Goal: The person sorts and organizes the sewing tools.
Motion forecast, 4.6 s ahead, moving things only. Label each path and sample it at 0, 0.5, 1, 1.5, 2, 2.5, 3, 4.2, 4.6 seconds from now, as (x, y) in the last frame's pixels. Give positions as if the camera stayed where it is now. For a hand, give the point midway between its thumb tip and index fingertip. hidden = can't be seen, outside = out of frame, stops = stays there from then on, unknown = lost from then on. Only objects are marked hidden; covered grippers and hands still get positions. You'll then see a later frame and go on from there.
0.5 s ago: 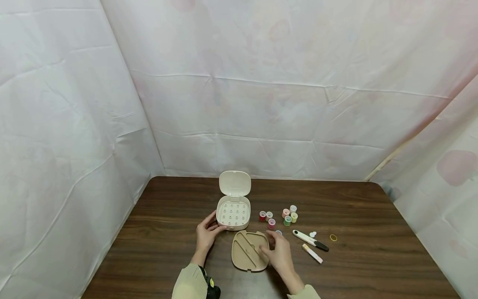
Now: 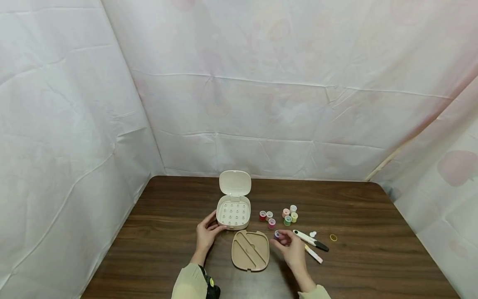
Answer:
purple thread spool: (277, 236) (278, 236) (278, 235) (277, 235) (271, 231) (259, 225) (248, 218) (231, 206) (228, 207)
right hand: (274, 239) (277, 237) (278, 238) (278, 237) (270, 234) (258, 227) (247, 219) (229, 207) (227, 207)

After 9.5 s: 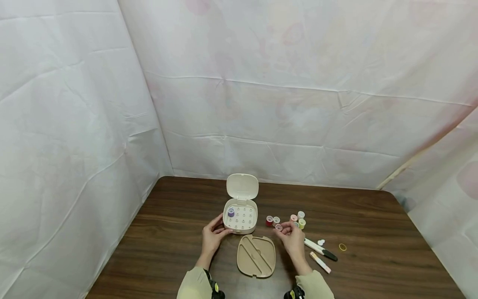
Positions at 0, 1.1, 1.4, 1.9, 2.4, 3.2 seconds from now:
magenta thread spool: (279, 228) (278, 229) (278, 229) (275, 230) (269, 227) (255, 218)
right hand: (278, 231) (278, 232) (278, 232) (275, 233) (268, 230) (254, 220)

